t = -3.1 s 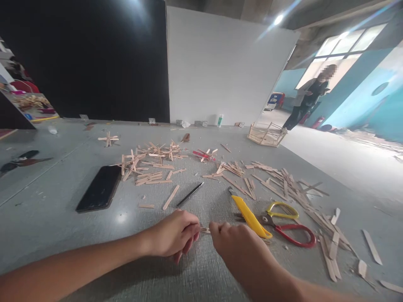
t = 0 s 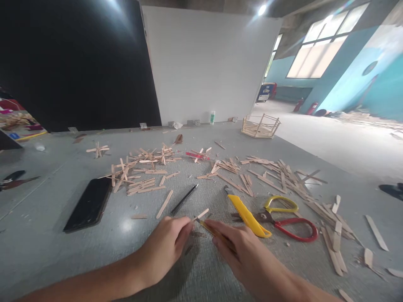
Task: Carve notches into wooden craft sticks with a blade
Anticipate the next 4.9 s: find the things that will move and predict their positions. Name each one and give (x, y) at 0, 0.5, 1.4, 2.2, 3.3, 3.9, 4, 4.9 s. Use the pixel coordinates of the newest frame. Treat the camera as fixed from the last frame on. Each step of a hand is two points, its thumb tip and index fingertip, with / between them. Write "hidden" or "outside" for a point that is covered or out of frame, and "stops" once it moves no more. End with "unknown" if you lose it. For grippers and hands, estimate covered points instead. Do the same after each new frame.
notched wooden craft stick: (198, 217) (196, 219) (204, 221) (196, 205) (209, 233) (203, 234) stops
slim yellow craft knife: (222, 239) (204, 232) (216, 264) (227, 238) (231, 227) (218, 244) stops
left hand: (193, 221)/(187, 241) (191, 221)/(184, 241) (196, 224)/(190, 246) (189, 203)/(192, 227) (201, 227)/(205, 263) (195, 231)/(188, 251) stops
right hand: (215, 237)/(202, 226) (210, 241)/(196, 228) (200, 239)/(201, 255) (215, 228)/(216, 246) (232, 223)/(222, 236) (237, 251)/(219, 233) stops

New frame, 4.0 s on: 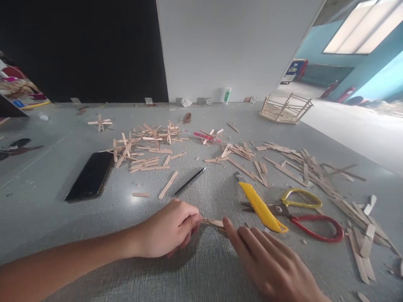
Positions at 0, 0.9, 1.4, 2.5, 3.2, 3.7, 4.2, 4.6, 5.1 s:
notched wooden craft stick: (208, 221) (209, 222) (209, 222) (209, 214) (203, 227) (212, 223) (212, 222) (210, 215) (206, 205)
slim yellow craft knife: (227, 234) (226, 235) (226, 234) (222, 224) (256, 242) (273, 248) (279, 252) (260, 233) (257, 217)
left hand: (200, 217)/(189, 237) (200, 217)/(191, 238) (200, 217)/(192, 237) (209, 212)/(196, 234) (199, 238)/(200, 255) (215, 233)/(206, 267) (218, 234)/(204, 265) (212, 225)/(203, 246) (204, 208)/(205, 229)
right hand: (250, 246)/(227, 223) (250, 246)/(227, 223) (250, 248)/(227, 227) (245, 234)/(225, 214) (258, 251)/(233, 236) (261, 259)/(237, 237) (268, 266)/(238, 245) (262, 247)/(233, 223) (281, 234)/(253, 211)

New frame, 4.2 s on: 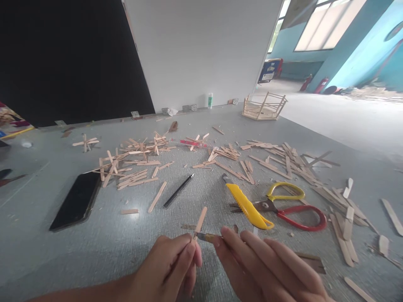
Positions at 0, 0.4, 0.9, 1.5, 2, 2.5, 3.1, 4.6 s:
notched wooden craft stick: (198, 229) (198, 222) (193, 212) (201, 222) (201, 224) (201, 227) (203, 231) (199, 226)
slim yellow craft knife: (255, 250) (241, 233) (237, 218) (227, 227) (226, 229) (224, 232) (222, 232) (211, 229)
left hand: (201, 241)/(193, 276) (199, 232)/(194, 255) (190, 216)/(195, 238) (194, 221)/(196, 243) (194, 224)/(194, 246) (195, 223)/(191, 247) (196, 227)/(188, 254) (194, 225)/(190, 250)
right hand: (244, 267)/(221, 249) (241, 248)/(217, 227) (259, 231)/(233, 213) (249, 241)/(225, 223) (247, 243)/(223, 224) (247, 248)/(222, 226) (234, 235)/(219, 227) (232, 244)/(212, 226)

